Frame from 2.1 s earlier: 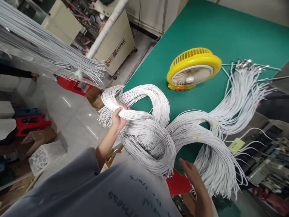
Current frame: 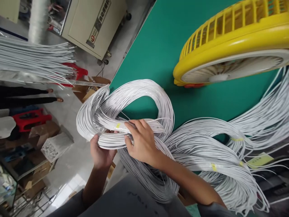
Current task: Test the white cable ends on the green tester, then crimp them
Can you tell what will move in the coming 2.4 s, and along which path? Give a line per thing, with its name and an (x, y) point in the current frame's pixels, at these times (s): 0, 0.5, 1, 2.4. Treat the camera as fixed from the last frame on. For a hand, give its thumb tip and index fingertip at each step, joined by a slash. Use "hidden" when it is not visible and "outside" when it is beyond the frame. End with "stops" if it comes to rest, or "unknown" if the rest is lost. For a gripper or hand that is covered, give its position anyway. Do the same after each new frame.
white cable bundle: (111, 141) (112, 128) (108, 131) (116, 135)
white cable bundle with yellow tape: (120, 126) (119, 119) (111, 127) (135, 143)
left hand: (97, 133)/(106, 130) (103, 117)/(112, 113) (105, 117)/(112, 114) (108, 120)/(116, 112)
right hand: (127, 133)/(124, 123) (127, 125)/(126, 115) (124, 132)/(123, 119) (147, 151)/(146, 141)

